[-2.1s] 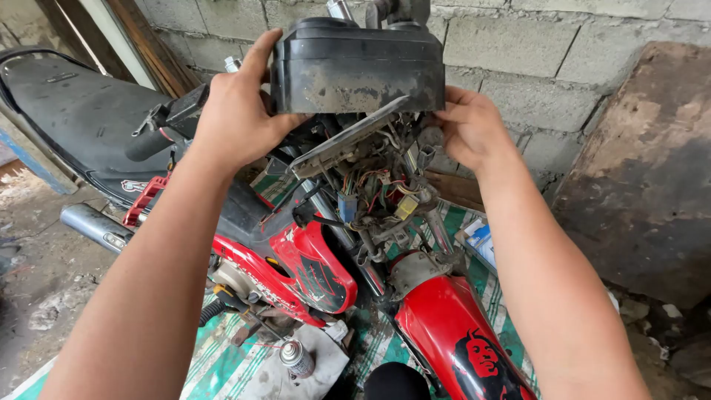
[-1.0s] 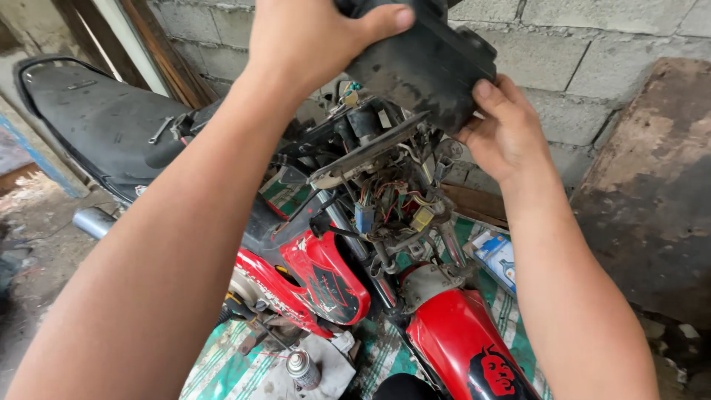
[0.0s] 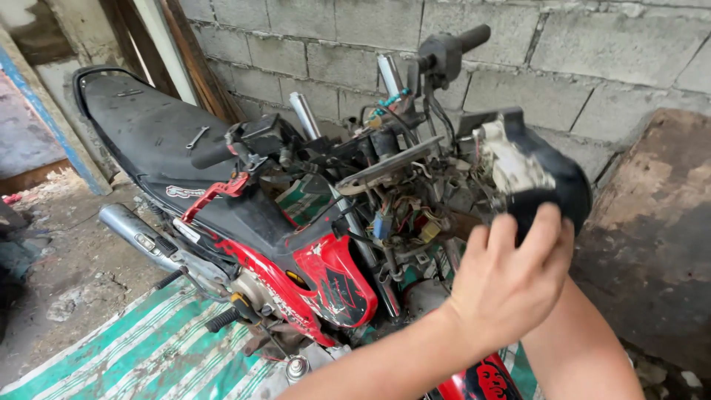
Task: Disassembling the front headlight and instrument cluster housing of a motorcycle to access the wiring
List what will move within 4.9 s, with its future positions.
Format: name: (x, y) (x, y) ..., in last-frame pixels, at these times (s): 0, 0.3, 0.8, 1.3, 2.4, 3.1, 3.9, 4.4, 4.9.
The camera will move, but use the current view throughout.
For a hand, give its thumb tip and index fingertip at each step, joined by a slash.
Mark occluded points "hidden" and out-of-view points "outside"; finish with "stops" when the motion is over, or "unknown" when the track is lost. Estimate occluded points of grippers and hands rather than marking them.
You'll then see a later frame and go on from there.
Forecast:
black instrument cluster housing: (533, 178) (520, 197) (498, 205) (502, 206) (488, 227) (494, 272) (492, 299) (505, 334) (505, 334)
motorcycle handlebar assembly: (350, 144) (350, 144) (350, 144) (350, 144) (345, 149) (351, 161) (348, 155) (346, 162) (351, 190)
left hand: (554, 248)/(562, 216) (525, 312)/(535, 285) (470, 325)/(474, 300) (328, 287)/(322, 263) (196, 153)/(198, 144) (201, 148)/(193, 162) (199, 139)/(201, 152) (229, 130)/(226, 146) (230, 152)/(224, 165)
right hand: (553, 131)/(538, 132) (564, 150)/(558, 158) (513, 224)/(510, 159) (502, 203)/(498, 137) (504, 257)/(510, 180) (501, 250)/(513, 201) (498, 221)/(541, 200) (527, 236)/(549, 221) (434, 171)/(450, 182)

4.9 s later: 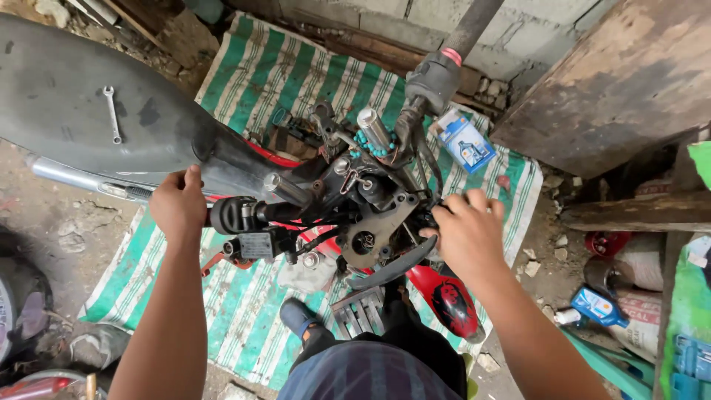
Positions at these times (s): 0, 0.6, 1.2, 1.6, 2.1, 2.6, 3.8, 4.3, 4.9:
motorcycle handlebar assembly: (337, 186) (342, 181) (339, 182) (336, 184) (339, 183) (335, 180) (324, 166) (326, 174) (329, 176)
left hand: (194, 171)/(192, 179) (203, 164)/(200, 170) (208, 168)/(207, 172) (209, 171)/(208, 174) (210, 169)/(209, 173) (211, 169)/(209, 172) (204, 165)/(202, 163) (196, 166)/(196, 169) (202, 158)/(202, 164)
right hand: (423, 222)/(434, 209) (427, 221)/(433, 208) (393, 230)/(386, 216) (403, 238)/(387, 207) (405, 242)/(387, 207) (411, 239)/(416, 198) (409, 251)/(408, 209) (400, 240)/(398, 197) (416, 208)/(399, 194)

